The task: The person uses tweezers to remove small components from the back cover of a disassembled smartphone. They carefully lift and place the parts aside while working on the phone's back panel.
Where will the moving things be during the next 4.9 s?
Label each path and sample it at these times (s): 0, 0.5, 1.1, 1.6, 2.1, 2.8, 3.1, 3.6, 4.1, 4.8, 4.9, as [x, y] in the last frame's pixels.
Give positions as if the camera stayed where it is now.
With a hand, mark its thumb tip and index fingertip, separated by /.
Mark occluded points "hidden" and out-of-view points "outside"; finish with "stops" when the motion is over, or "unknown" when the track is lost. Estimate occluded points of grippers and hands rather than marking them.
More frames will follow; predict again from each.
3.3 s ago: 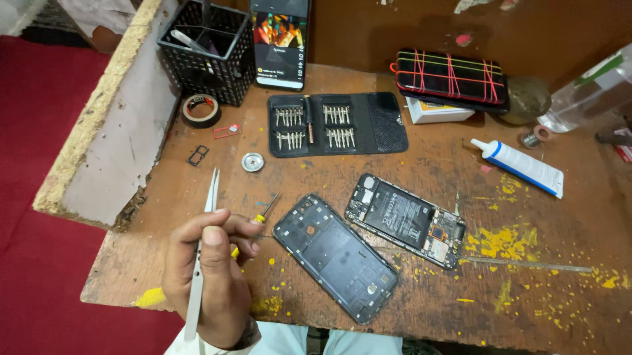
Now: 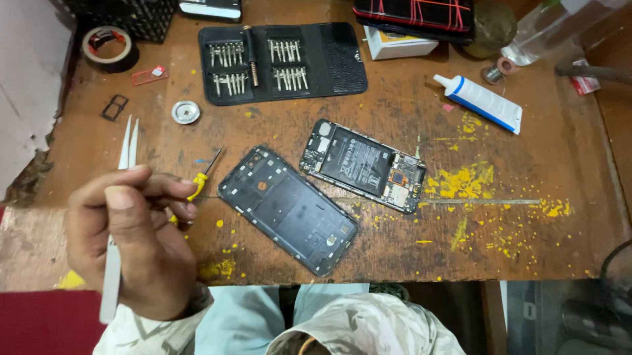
metal tweezers: [118, 219] [111, 222] [235, 235] [295, 224] [240, 212] [246, 207] [286, 213] [285, 203] [285, 203] [287, 205] [289, 207]
black phone back cover: [288, 210] [288, 210] [288, 210] [334, 205] [336, 208] [325, 213] [327, 215] [324, 208] stops
opened smartphone with exposed battery: [362, 166] [362, 166] [362, 166] [378, 168] [369, 159] stops
yellow screwdriver: [196, 187] [196, 187] [196, 187] [196, 187] [218, 196] [205, 174] stops
left hand: [118, 199]/[139, 185] [115, 211]/[139, 197] [288, 259]/[268, 202] [317, 246]/[316, 201] [257, 227]/[262, 186] [283, 194]/[292, 175] [310, 203]/[301, 189] [313, 193]/[303, 184] [313, 193]/[305, 182] stops

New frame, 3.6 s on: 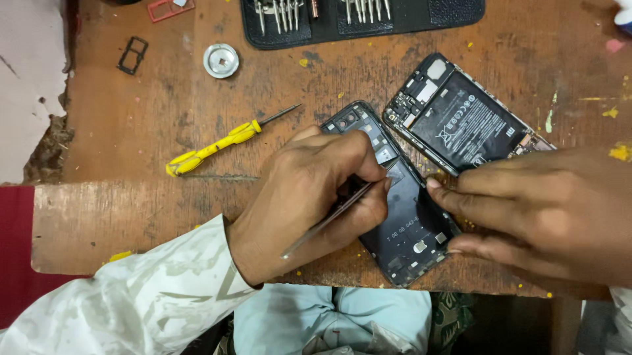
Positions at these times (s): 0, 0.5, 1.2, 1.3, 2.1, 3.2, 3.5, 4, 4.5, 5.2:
metal tweezers: [340, 210] [338, 210] [341, 212] [344, 214] [337, 215] [339, 212] [340, 215] [334, 205] [325, 200] [337, 209]
left hand: [380, 197]/[368, 185] [380, 197]/[369, 180] [376, 196]/[369, 177] [375, 199]/[370, 181] [373, 208]/[365, 195] [370, 209]/[364, 196] [374, 212]/[365, 199] [368, 202]/[361, 188] [366, 191]/[350, 182] [369, 205]/[365, 191]
right hand: [466, 253]/[441, 198] [462, 256]/[440, 205] [471, 269]/[434, 195] [472, 268]/[434, 196] [464, 264]/[434, 199] [460, 262]/[423, 195] [459, 257]/[416, 185] [455, 258]/[413, 199] [456, 261]/[419, 203] [455, 259]/[420, 201]

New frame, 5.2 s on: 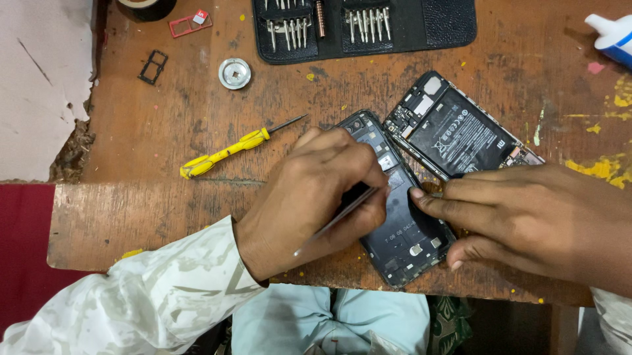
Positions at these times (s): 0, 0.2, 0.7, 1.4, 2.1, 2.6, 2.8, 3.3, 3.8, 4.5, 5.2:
metal tweezers: [346, 211] [345, 212] [349, 217] [343, 211] [339, 224] [364, 271] [363, 271] [366, 279] [368, 268] [369, 260] [330, 206]
left hand: [377, 207]/[374, 194] [378, 207]/[372, 194] [382, 210]/[375, 199] [376, 204]/[372, 187] [378, 201]/[376, 182] [391, 274]/[399, 241] [385, 276]/[396, 238] [380, 274]/[384, 252] [389, 258]/[393, 229] [382, 266]/[396, 225] [376, 197]/[365, 195]
right hand: [458, 262]/[424, 205] [459, 262]/[424, 207] [457, 262]/[423, 204] [455, 261]/[416, 204] [482, 266]/[437, 204] [477, 270]/[491, 260] [472, 269]/[493, 255] [470, 265]/[485, 245] [462, 261]/[489, 241] [455, 258]/[486, 239] [461, 260]/[491, 242]

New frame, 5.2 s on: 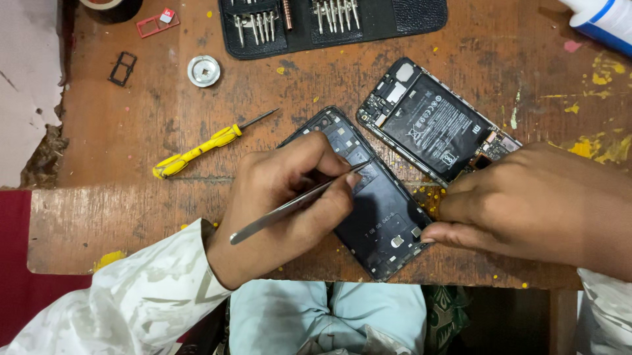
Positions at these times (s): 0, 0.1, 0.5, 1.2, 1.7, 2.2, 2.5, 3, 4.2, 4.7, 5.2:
metal tweezers: [301, 199] [302, 199] [299, 198] [291, 192] [286, 192] [285, 191] [286, 191] [290, 200] [315, 245] [313, 231] [312, 228]
left hand: [347, 188]/[337, 187] [345, 186]/[337, 183] [341, 182]/[343, 172] [338, 179]/[337, 177] [339, 182]/[338, 182] [337, 181]/[336, 181] [339, 183]/[341, 181] [337, 199]/[339, 186] [337, 237]/[357, 201] [335, 215]/[350, 187] [334, 222]/[352, 184]
right hand: [443, 247]/[474, 228] [442, 246]/[473, 227] [443, 245]/[474, 227] [392, 203]/[381, 154] [380, 198]/[378, 153] [379, 189]/[379, 153] [383, 184]/[380, 155] [385, 187]/[380, 154] [385, 201]/[379, 169] [395, 198]/[408, 162] [402, 211]/[406, 172]

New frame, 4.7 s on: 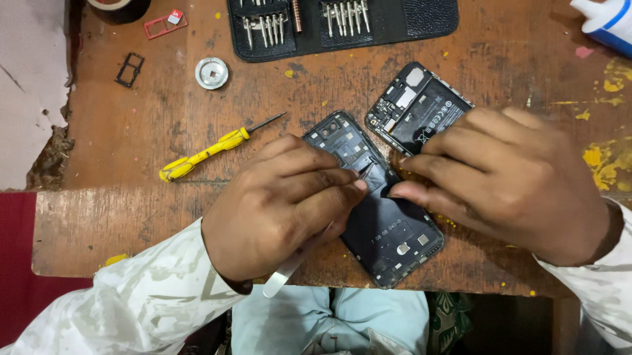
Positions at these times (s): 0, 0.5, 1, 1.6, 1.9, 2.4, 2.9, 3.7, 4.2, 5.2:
right hand: [403, 200]/[417, 165] [410, 213]/[414, 175] [411, 213]/[401, 176] [408, 211]/[397, 174] [408, 215]/[393, 174] [404, 216]/[394, 174] [407, 221]/[395, 179] [407, 220]/[391, 171] stops

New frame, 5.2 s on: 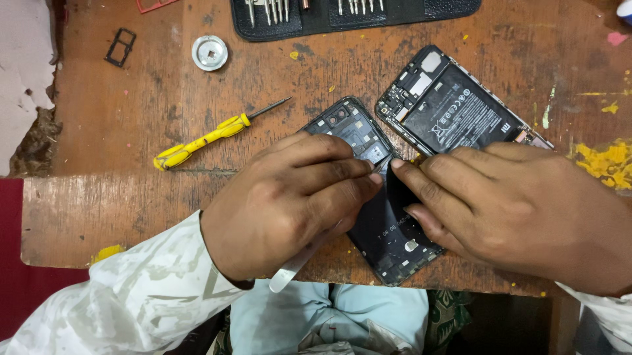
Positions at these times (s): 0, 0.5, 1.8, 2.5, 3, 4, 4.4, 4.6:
left hand: [352, 220]/[375, 175] [353, 210]/[375, 177] [347, 215]/[371, 182] [356, 205]/[373, 174] [351, 213]/[374, 175] [348, 215]/[373, 176] [350, 210]/[371, 178] [353, 206]/[371, 176]

